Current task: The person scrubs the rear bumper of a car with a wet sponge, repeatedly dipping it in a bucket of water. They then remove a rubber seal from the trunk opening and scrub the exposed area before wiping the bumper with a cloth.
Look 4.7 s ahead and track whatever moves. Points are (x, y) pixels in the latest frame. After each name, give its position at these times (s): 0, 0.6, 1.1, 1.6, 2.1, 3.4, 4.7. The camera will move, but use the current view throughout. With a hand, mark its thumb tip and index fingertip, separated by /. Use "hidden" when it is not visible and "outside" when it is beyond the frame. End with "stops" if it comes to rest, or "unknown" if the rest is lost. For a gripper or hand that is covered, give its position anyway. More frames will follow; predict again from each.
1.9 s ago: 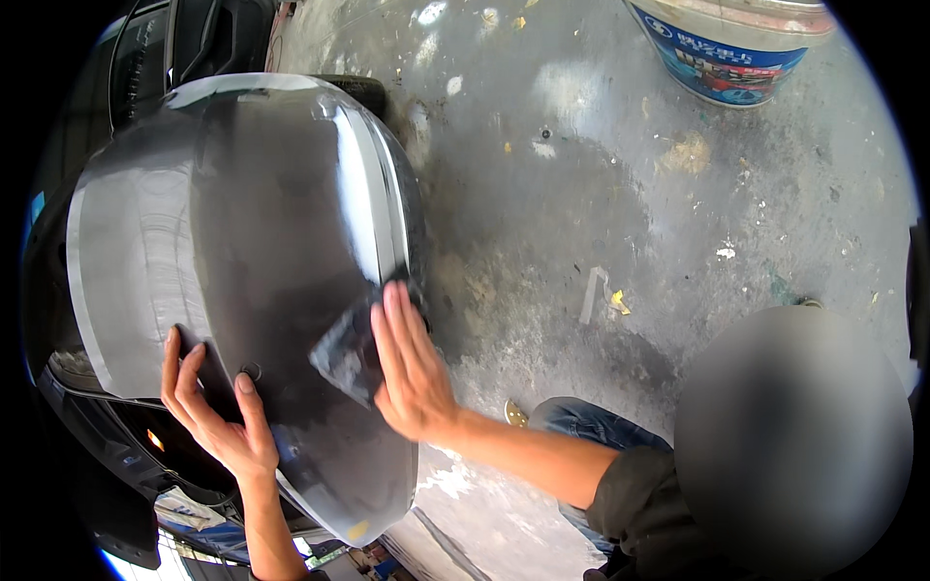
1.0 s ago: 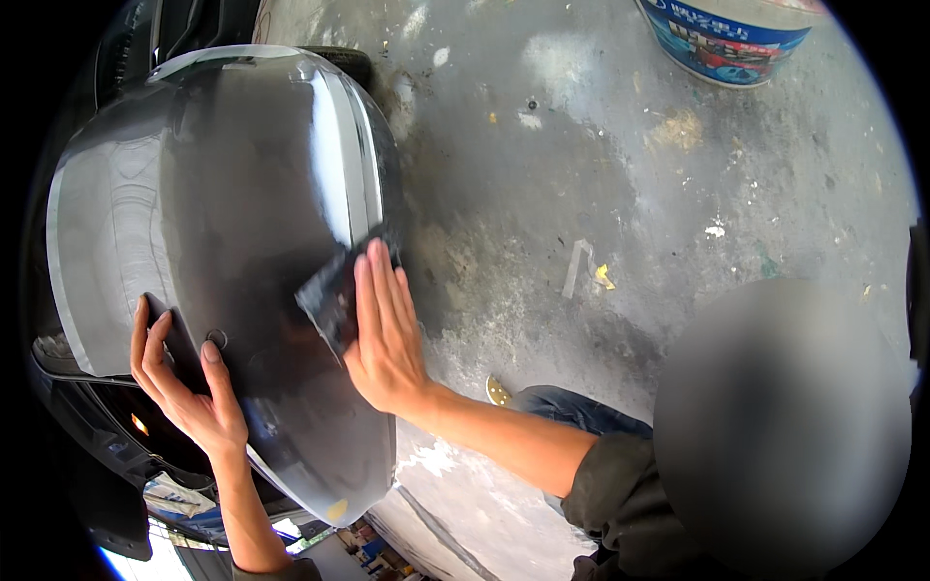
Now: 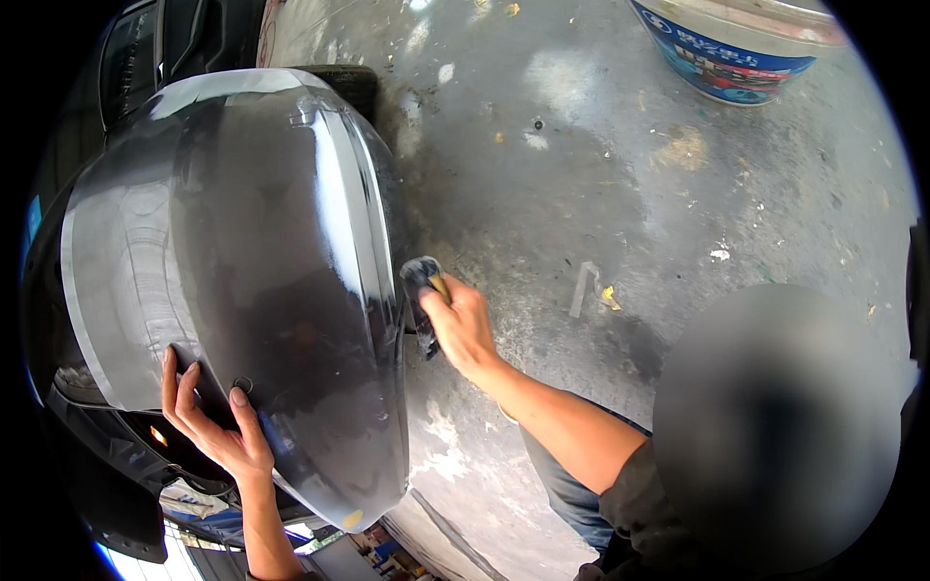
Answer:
dark grey sanding sponge sheet: (421, 290) (427, 325) (408, 285) (416, 316) (428, 332) (442, 348) (436, 370)
right hand: (422, 286)/(432, 297) (407, 329)/(439, 322) (401, 287)/(411, 282) (402, 285)/(409, 282) (412, 300)/(420, 290) (417, 303)/(426, 301) (420, 369)/(403, 292)

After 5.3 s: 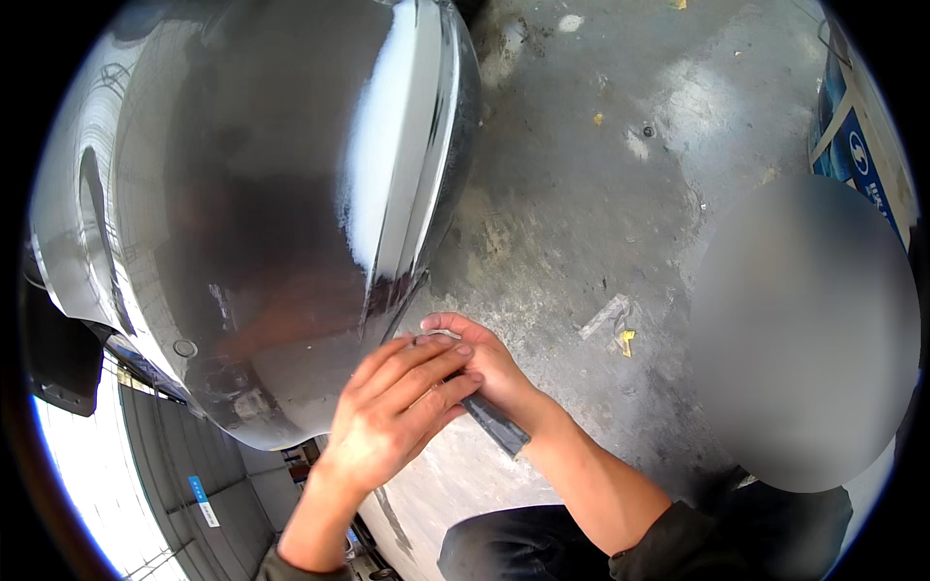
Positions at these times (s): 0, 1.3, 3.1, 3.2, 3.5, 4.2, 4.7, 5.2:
dark grey sanding sponge sheet: (491, 418) (488, 337) (441, 292) (436, 302) (437, 348) (417, 333) (415, 312) (427, 340)
left hand: (447, 406)/(453, 375) (475, 332)/(474, 314) (350, 393)/(357, 391) (351, 394)/(357, 392) (343, 403)/(351, 400) (356, 401)/(368, 397) (345, 403)/(360, 394) (328, 390)/(344, 377)
right hand: (430, 339)/(417, 327) (474, 295)/(475, 277) (444, 215)/(459, 218) (442, 226)/(455, 228) (436, 278)/(449, 279) (419, 276)/(419, 266) (415, 254)/(420, 244) (413, 300)/(412, 287)

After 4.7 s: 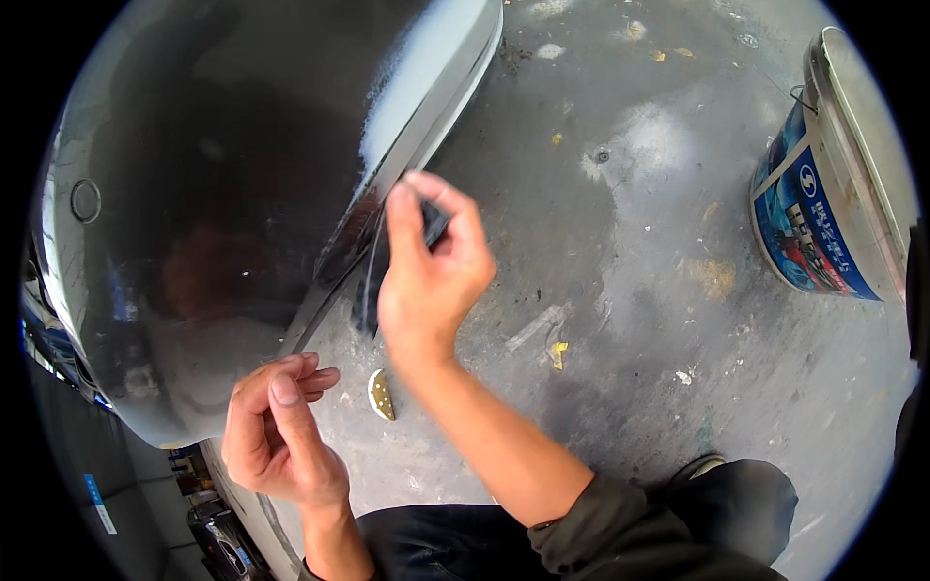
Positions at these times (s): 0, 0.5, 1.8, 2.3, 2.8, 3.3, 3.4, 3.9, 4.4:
dark grey sanding sponge sheet: (378, 269) (381, 308) (436, 135) (437, 147) (497, 111) (482, 114) (488, 117) (494, 110) (480, 106)
left hand: (276, 370)/(294, 363) (257, 347)/(278, 334) unknown
right hand: (396, 198)/(403, 190) (376, 255)/(375, 243) (444, 60)/(446, 75) (462, 43)/(462, 64) (488, 32)/(493, 42) (488, 52)/(494, 50) (489, 47)/(492, 46) (490, 31)/(491, 30) (477, 25)/(480, 25)

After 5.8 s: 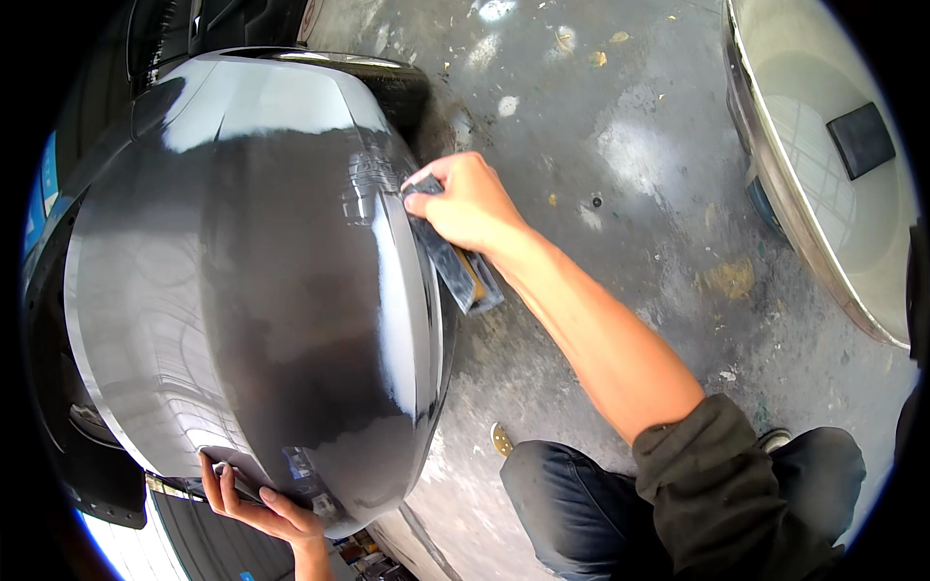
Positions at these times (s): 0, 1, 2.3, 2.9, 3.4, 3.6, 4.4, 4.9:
dark grey sanding sponge sheet: (453, 259) (448, 445) (491, 429) (496, 438) (799, 139) (767, 139) (452, 194) (410, 200)
left hand: (259, 492)/(221, 469) (254, 487)/(216, 461) (471, 468)/(451, 439) (482, 460)/(453, 451) (320, 494)/(274, 469) (326, 493)/(278, 470) (314, 494)/(263, 470) (307, 503)/(254, 481)
right hand: (412, 205)/(413, 197) (429, 420)/(431, 414) (489, 388)/(485, 366) (491, 466)/(477, 431) (795, 165)/(791, 153) (801, 181)/(803, 180) (449, 206)/(445, 213) (396, 215)/(427, 184)

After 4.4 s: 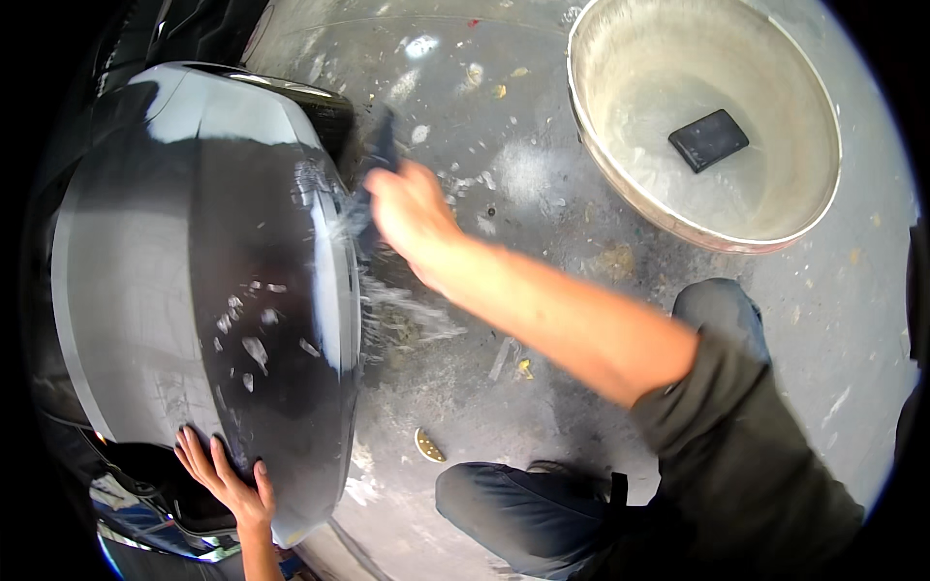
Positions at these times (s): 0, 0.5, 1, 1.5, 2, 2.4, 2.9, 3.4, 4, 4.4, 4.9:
dark grey sanding sponge sheet: (375, 182) (340, 194) (326, 304) (326, 431) (389, 452) (728, 120) (732, 224) (664, 462) (226, 390) (181, 375) (252, 461)
white bucket with blue label: (703, 123) (703, 123) (703, 123) (703, 123) (703, 123) (703, 123) (713, 164) (671, 393) (624, 428) stops
left hand: (254, 461)/(207, 432) (248, 468)/(198, 441) (263, 472)/(215, 444) (260, 450)/(177, 442) (228, 441)/(180, 432) (328, 329)/(282, 272) (331, 446)/(302, 419) (268, 454)/(203, 429) (295, 493)/(252, 473) (292, 508)/(252, 486) (289, 510)/(257, 485)
right hand: (372, 188)/(369, 197) (330, 202)/(354, 184) (354, 274)/(380, 249) (326, 435)/(305, 379) (417, 444)/(360, 432) (729, 152)/(725, 116) (699, 253)/(748, 248) (637, 480)/(684, 467) (242, 404)/(192, 362) (204, 393)/(151, 351) (282, 479)/(244, 456)

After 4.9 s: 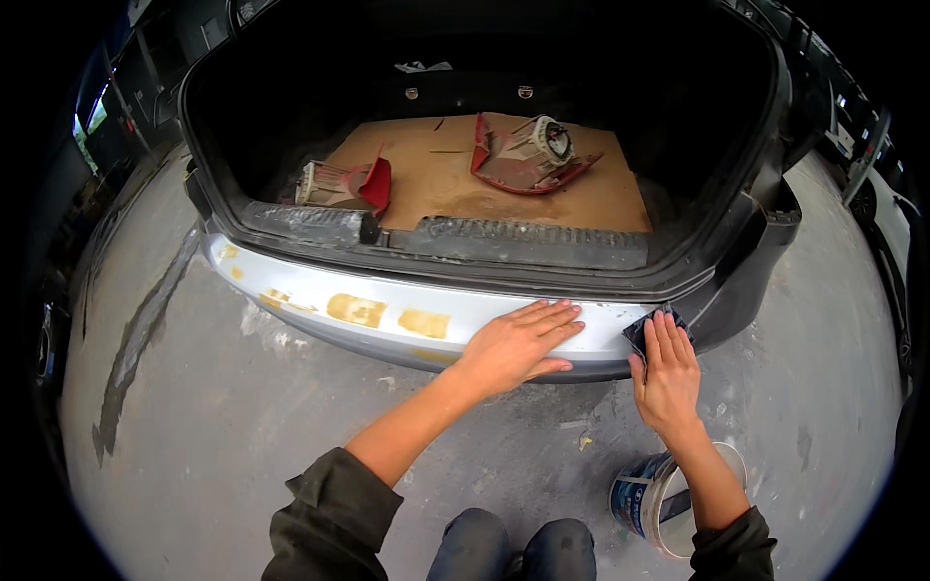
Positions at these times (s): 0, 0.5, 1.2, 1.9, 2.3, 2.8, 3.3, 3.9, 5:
dark grey sanding sponge sheet: (648, 331) (641, 350) (443, 381) hidden hidden hidden hidden hidden hidden
black rubber trunk seal: (414, 272) (414, 272) (407, 292) (430, 296) (445, 300) (435, 299) (407, 293) (413, 287) (383, 290)
left hand: (567, 366)/(580, 321) (376, 288)/(389, 266) (398, 310)/(405, 290) (412, 299)/(413, 291) (425, 298)/(426, 296) (409, 292)/(415, 289) (391, 303)/(395, 286) (383, 295)/(392, 287) (369, 297)/(373, 295)
right hand: (632, 359)/(652, 323) (630, 371)/(651, 340) (469, 362)/(461, 361) (430, 320)/(432, 287) (454, 318)/(450, 294) (436, 321)/(438, 302) (420, 301)/(424, 297) (427, 301)/(437, 301) (405, 313)/(416, 310)

